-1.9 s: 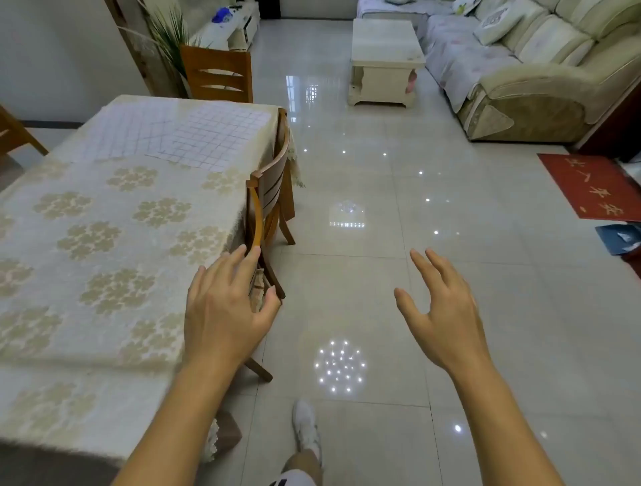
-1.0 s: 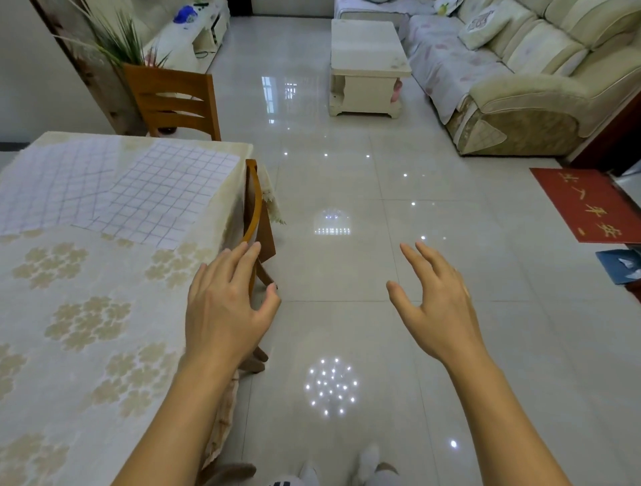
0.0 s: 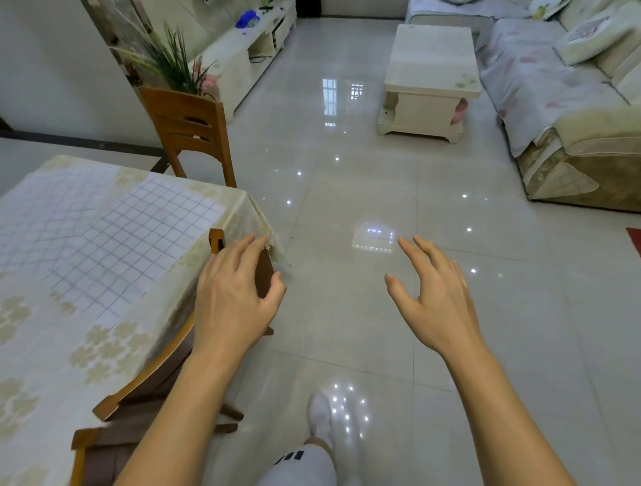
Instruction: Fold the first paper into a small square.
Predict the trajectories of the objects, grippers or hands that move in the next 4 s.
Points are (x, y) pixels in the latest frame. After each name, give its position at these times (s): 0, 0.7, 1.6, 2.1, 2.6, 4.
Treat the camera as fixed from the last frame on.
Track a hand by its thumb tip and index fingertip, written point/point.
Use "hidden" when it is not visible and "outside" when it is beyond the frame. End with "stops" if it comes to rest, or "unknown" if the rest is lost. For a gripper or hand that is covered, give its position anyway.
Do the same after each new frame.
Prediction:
left hand: (275, 273)/(261, 239) (270, 153)/(260, 136) (235, 104)/(219, 100) (190, 139)/(171, 144) (141, 177)/(124, 187) (92, 299)/(78, 312)
right hand: (391, 277)/(403, 239) (338, 145)/(342, 125) (273, 95)/(264, 84) (214, 120)/(202, 114) (166, 146)/(155, 144) (66, 269)/(43, 284)

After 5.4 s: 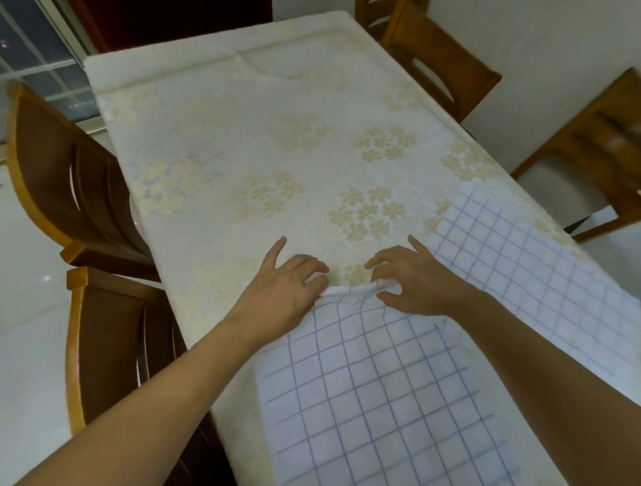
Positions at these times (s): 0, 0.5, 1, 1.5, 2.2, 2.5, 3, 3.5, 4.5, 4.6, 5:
white grid-patterned paper: (376, 401) (377, 463) (382, 430) (376, 432) (355, 439) (358, 440) (365, 441) (364, 437) (372, 418) (373, 418) (382, 417)
left hand: (308, 293)/(313, 285) (321, 378)/(325, 364) outside outside (324, 448)/(301, 395) (334, 427)/(314, 376) (352, 424)/(340, 371) (349, 428)/(345, 375) (449, 372)/(455, 356) (450, 373)/(455, 357) (459, 367)/(464, 362)
right hand: (378, 297)/(370, 281) (416, 348)/(405, 336) outside/(446, 483) outside (380, 400)/(382, 357) (360, 394)/(369, 350) (386, 378)/(410, 340) (398, 381)/(425, 347) (477, 419)/(484, 421) (474, 420)/(483, 421) (469, 404)/(482, 398)

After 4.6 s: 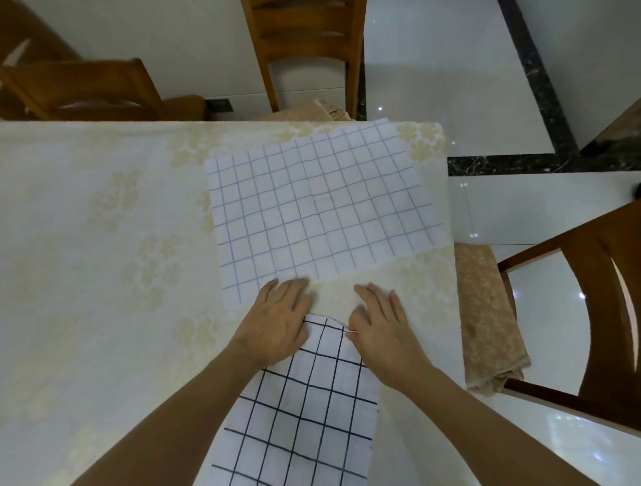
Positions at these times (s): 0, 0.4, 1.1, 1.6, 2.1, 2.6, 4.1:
white grid-patterned paper: (303, 411) (304, 406) (299, 404) (310, 369) (356, 280) (363, 389) (359, 362)
left hand: (305, 324)/(304, 305) (303, 315)/(305, 305) (306, 310)/(305, 310) (300, 273)/(305, 270) (283, 255)/(292, 231) outside/(335, 476) (319, 321)/(319, 310)
right hand: (351, 332)/(362, 321) (333, 330)/(343, 311) (340, 326)/(343, 321) (374, 281)/(367, 279) (427, 234)/(420, 217) outside/(407, 476) (387, 310)/(384, 307)

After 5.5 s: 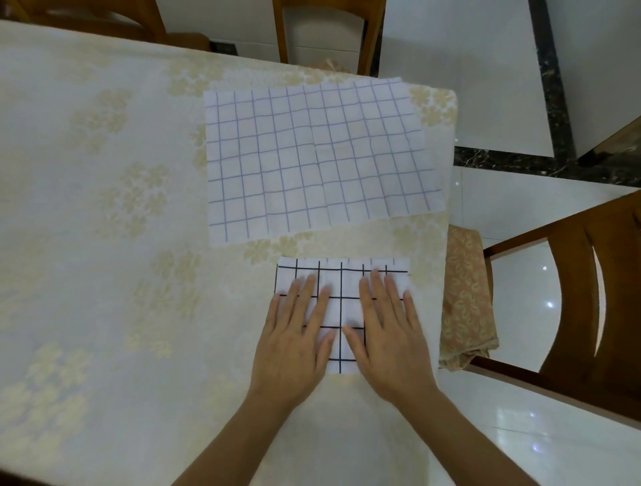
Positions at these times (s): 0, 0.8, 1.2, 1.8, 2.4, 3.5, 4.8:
white grid-patterned paper: (342, 315) (342, 315) (334, 314) (345, 325) (337, 322) (122, 273) (301, 385)
left hand: (329, 330)/(320, 289) (318, 339)/(285, 299) (293, 335)/(267, 299) (271, 347)/(258, 338) (269, 335)/(263, 332) (92, 330)/(80, 291) (262, 405)/(266, 384)
right hand: (349, 324)/(369, 282) (358, 344)/(387, 298) (355, 328)/(359, 283) (294, 290)/(273, 296) (266, 305)/(272, 297) (181, 250)/(139, 242) (328, 347)/(317, 352)

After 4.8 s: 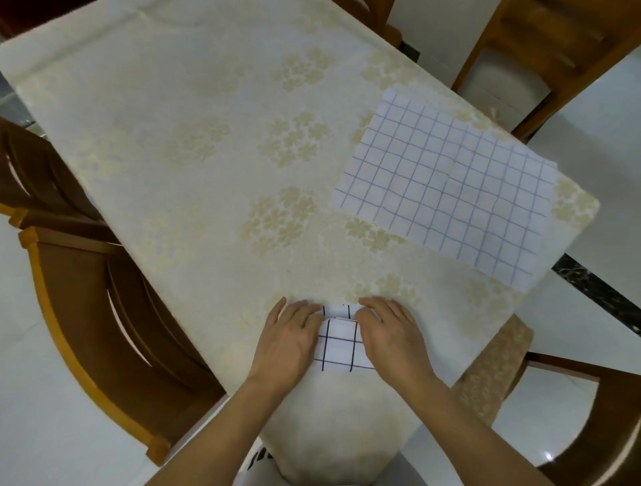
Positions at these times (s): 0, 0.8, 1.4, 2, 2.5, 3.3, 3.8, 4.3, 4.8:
left hand: (310, 332)/(317, 322) (324, 347)/(326, 314) (325, 337)/(323, 303) (322, 338)/(308, 297) (283, 324)/(281, 311) (291, 336)/(285, 339) (296, 335)/(286, 330) (288, 310)/(283, 333) (249, 312)/(269, 333)
right hand: (374, 328)/(365, 326) (335, 342)/(348, 308) (336, 332)/(353, 297) (348, 337)/(374, 300) (390, 332)/(406, 312) (378, 334)/(388, 342) (382, 336)/(383, 345) (383, 319)/(383, 327) (392, 307)/(391, 292)

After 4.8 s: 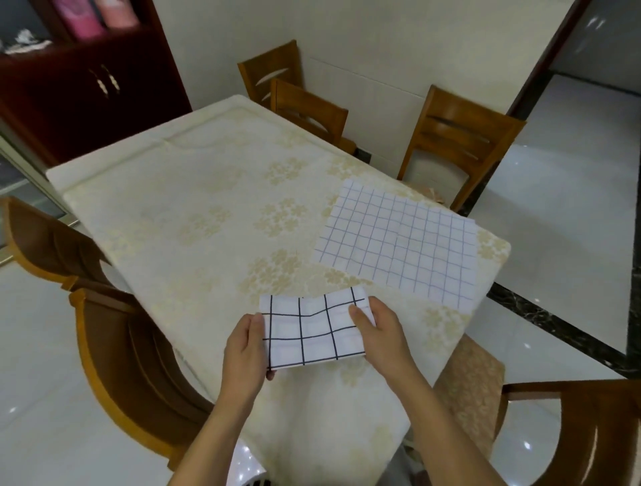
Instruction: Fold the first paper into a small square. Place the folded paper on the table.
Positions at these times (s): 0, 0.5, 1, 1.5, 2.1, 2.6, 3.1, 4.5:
white grid-patterned paper: (316, 329) (332, 393) outside outside outside outside outside outside
left hand: (259, 317)/(272, 335) (269, 396)/(283, 418) outside outside outside outside outside outside
right hand: (353, 304)/(354, 301) (368, 350)/(365, 352) outside outside outside outside outside outside

